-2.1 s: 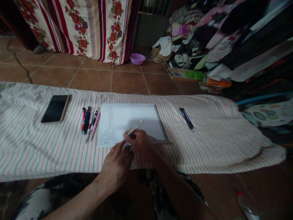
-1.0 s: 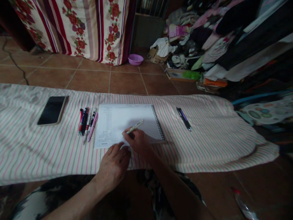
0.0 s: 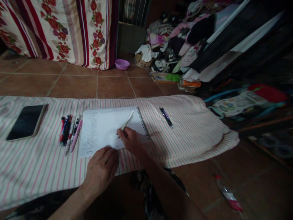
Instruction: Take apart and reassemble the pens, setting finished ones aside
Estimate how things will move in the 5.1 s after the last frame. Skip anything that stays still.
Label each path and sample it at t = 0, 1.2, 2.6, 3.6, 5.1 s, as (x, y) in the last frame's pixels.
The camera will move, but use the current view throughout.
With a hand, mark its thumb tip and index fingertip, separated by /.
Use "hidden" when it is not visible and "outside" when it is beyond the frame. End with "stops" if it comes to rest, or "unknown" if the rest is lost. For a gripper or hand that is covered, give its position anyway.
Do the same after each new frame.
pale green pen: (127, 123) (186, 115) (185, 117) (185, 117) (173, 114)
purple and black pair of pens: (167, 117) (167, 117) (161, 116) (157, 115) (159, 120)
left hand: (116, 159)/(120, 154) (130, 156)/(132, 152) (128, 157)/(132, 153) (127, 158)/(131, 154) (121, 155)/(125, 151)
right hand: (118, 130)/(119, 136) (187, 120)/(187, 120) (161, 119)/(161, 114) (157, 119)/(157, 111) (175, 116)/(174, 112)

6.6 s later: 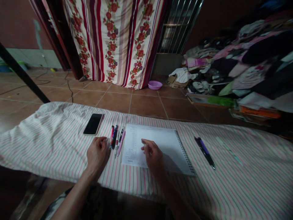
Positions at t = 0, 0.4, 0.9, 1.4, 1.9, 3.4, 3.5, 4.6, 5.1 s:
blue patterned pen with red grip: (115, 136) (115, 135) (121, 125) (134, 130) (135, 131) (134, 144) (134, 144) (140, 145) (141, 146)
left hand: (105, 140)/(107, 139) (113, 139)/(112, 139) (120, 133)/(121, 132) (135, 135)/(135, 134) (142, 138)/(139, 134) (144, 144)/(141, 139) (145, 144)/(142, 139) (142, 148)/(142, 143) (141, 148)/(142, 145)
right hand: (145, 144)/(141, 140) (147, 144)/(143, 140) (151, 143)/(147, 139) (142, 148)/(141, 143) (147, 145)/(145, 144) (150, 138)/(148, 138) (151, 138)/(148, 138) (153, 137)/(150, 136) (151, 138)/(149, 139)

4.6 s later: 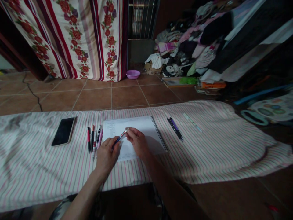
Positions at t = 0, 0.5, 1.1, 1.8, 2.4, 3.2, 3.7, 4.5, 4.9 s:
blue patterned pen with red grip: (118, 140) (119, 141) (120, 140) (119, 140) (120, 140) (125, 139) (123, 139) (124, 140) (122, 142)
left hand: (119, 143)/(120, 137) (119, 143)/(120, 140) (119, 144)/(120, 139) (118, 143)/(119, 141) (119, 144)/(119, 140) (123, 148)/(123, 137) (118, 147)/(123, 138) (119, 147)/(124, 139) (124, 148)/(122, 139)
right hand: (128, 129)/(126, 129) (126, 131)/(125, 132) (128, 130)/(126, 131) (128, 130)/(125, 129) (128, 130)/(126, 132) (134, 126)/(135, 127) (133, 127)/(133, 127) (134, 127)/(134, 127) (131, 128)/(132, 128)

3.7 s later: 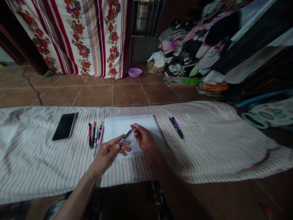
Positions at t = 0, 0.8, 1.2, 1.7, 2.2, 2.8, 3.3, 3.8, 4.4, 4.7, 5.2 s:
left hand: (120, 144)/(125, 135) (121, 144)/(126, 136) (126, 145)/(123, 137) (120, 142)/(121, 139) stops
right hand: (135, 125)/(136, 125) (136, 125)/(137, 125) (134, 125)/(134, 126) (130, 127)/(129, 128) stops

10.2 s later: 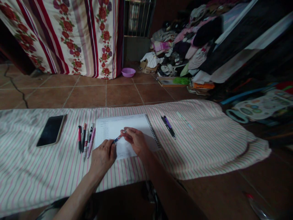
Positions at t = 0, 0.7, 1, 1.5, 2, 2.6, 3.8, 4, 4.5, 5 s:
small silver pen tip: hidden (126, 132) (127, 132) (127, 132) (130, 133) (132, 132) (136, 131) (137, 131) (140, 130) (142, 132)
right hand: (126, 128)/(125, 128) (127, 128)/(126, 128) (127, 129)/(127, 128) (128, 130)/(128, 129) (129, 131)/(129, 130) (133, 134)/(130, 132) (137, 132)/(135, 131) (137, 132)/(135, 131) (140, 131)/(138, 130) (141, 134)/(139, 130)

